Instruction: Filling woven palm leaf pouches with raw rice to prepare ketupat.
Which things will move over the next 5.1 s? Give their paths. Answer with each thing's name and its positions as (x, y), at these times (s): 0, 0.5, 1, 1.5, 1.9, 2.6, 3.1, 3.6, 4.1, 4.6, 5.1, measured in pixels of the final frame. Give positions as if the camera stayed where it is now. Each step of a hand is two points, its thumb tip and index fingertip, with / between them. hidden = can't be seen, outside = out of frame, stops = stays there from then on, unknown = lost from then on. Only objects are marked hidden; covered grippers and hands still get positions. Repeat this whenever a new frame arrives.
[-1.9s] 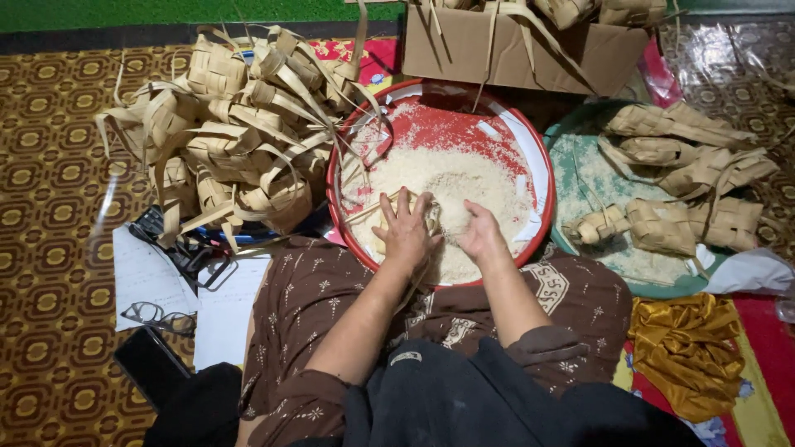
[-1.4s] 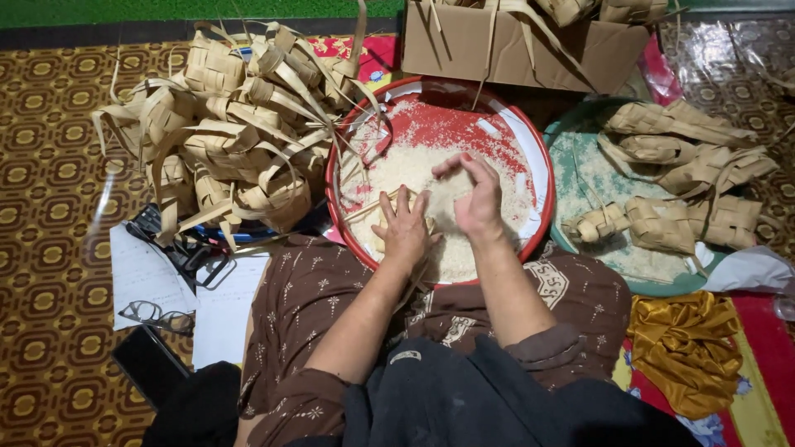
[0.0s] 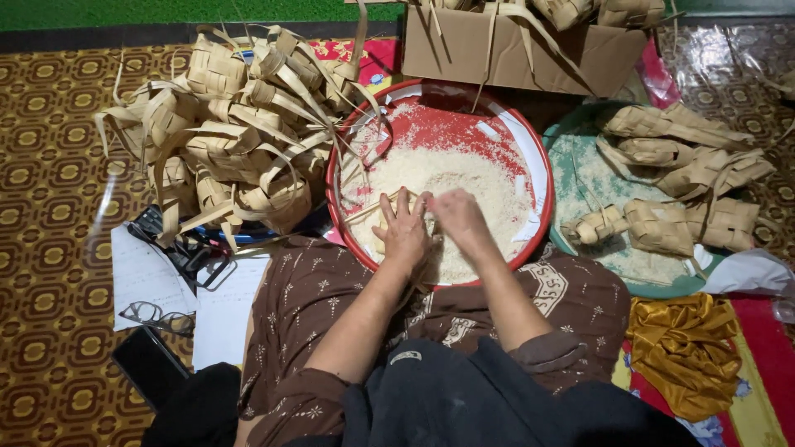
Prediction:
woven palm leaf pouch: (417, 227) (419, 226) (417, 222) (411, 203) (409, 207) (415, 213) stops
left hand: (434, 241)/(425, 200) (437, 238)/(427, 199) (435, 241)/(426, 197) (428, 218)/(401, 186) (425, 226)/(394, 188) (436, 232)/(405, 195) (433, 237)/(414, 194) (438, 237)/(408, 190) (441, 237)/(415, 190) stops
right hand: (428, 209)/(428, 217) (425, 209)/(424, 218) (417, 215)/(416, 214) (402, 221)/(402, 214) (420, 227)/(419, 214) (412, 198)/(405, 189) (400, 229)/(421, 175) (484, 195)/(497, 192) (446, 206)/(441, 207) (478, 139)/(462, 148) (433, 187)/(433, 186)

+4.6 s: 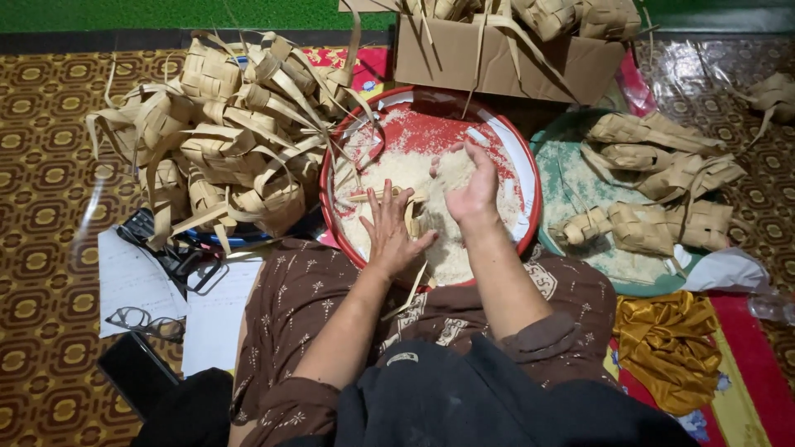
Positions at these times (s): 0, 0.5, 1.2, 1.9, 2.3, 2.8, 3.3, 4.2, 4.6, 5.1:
right hand: (470, 143)/(455, 152) (427, 190)/(427, 189) (487, 180)/(493, 173) (471, 163)/(456, 165) (475, 134)/(459, 140) (443, 213)/(454, 219) (468, 173)/(457, 178) (495, 173)/(491, 167) (463, 198)/(450, 196) (487, 143)/(470, 150)

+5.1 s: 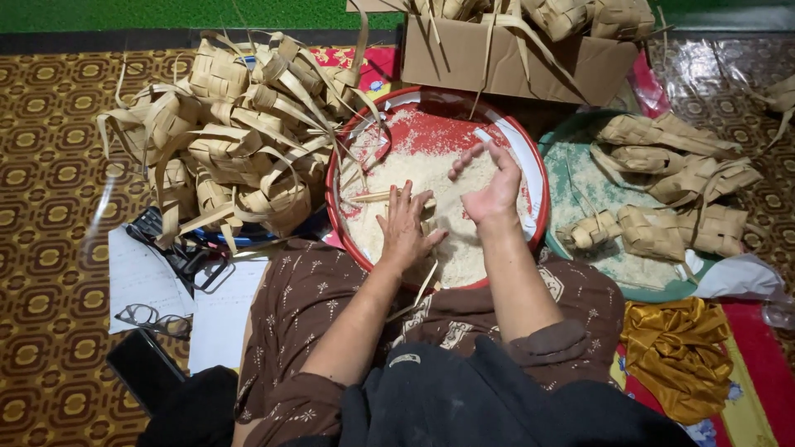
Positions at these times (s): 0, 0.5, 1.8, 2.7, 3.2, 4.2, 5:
right hand: (496, 143)/(479, 150) (471, 149)/(449, 161) (490, 135)/(472, 142) (457, 192)/(446, 194) (483, 167)/(468, 169) (469, 170)/(468, 169) (480, 176)/(466, 183)

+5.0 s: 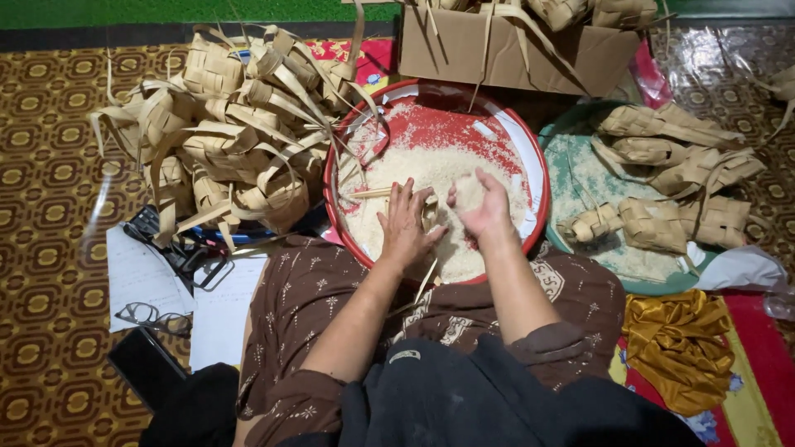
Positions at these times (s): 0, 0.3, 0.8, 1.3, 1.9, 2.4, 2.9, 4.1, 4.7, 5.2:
right hand: (479, 169)/(466, 177) (480, 137)/(463, 146) (471, 142)/(454, 153) (456, 186)/(455, 188) (482, 164)/(470, 170) (463, 146)/(449, 156) (484, 165)/(481, 161) (465, 153)/(451, 158) (457, 196)/(450, 197) (470, 190)/(458, 192)

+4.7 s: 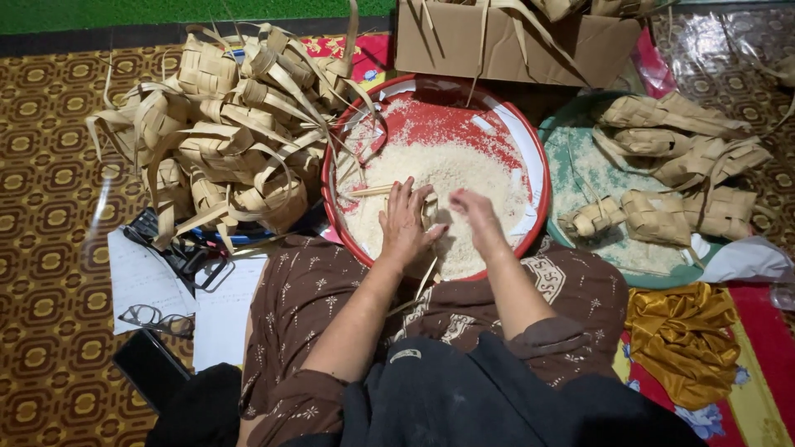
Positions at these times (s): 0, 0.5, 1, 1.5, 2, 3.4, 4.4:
right hand: (456, 193)/(449, 193) (470, 186)/(458, 188) (464, 157)/(448, 163) (465, 159)/(450, 165) (474, 168)/(462, 172) (471, 158)/(457, 164) (445, 195)/(441, 193)

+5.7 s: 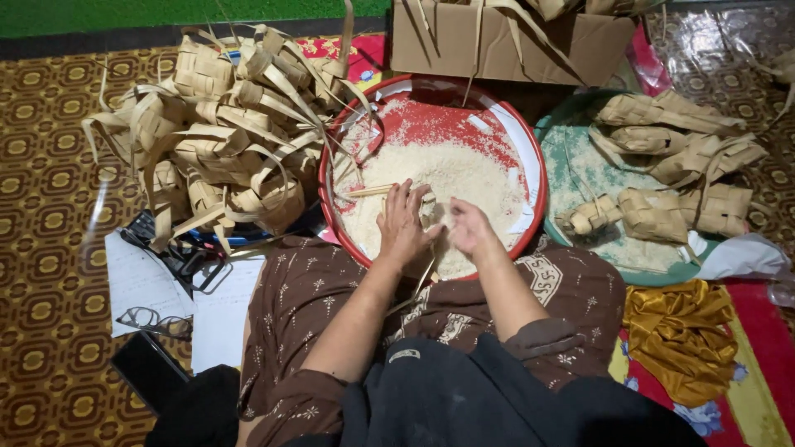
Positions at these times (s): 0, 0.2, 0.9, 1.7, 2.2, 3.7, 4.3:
woven palm leaf pouch: (424, 212) (423, 212) (424, 212) (411, 202) (419, 202) (412, 207) (410, 207)
left hand: (442, 230)/(428, 191) (443, 231)/(427, 191) (440, 232)/(414, 184) (429, 225)/(387, 181) (438, 238)/(404, 190) (432, 236)/(412, 188) (430, 241)/(413, 183)
right hand: (446, 199)/(444, 207) (464, 182)/(454, 187) (441, 196)/(436, 178) (412, 223)/(416, 215) (417, 228)/(423, 223) (410, 226)/(417, 222) (445, 265)/(439, 269)

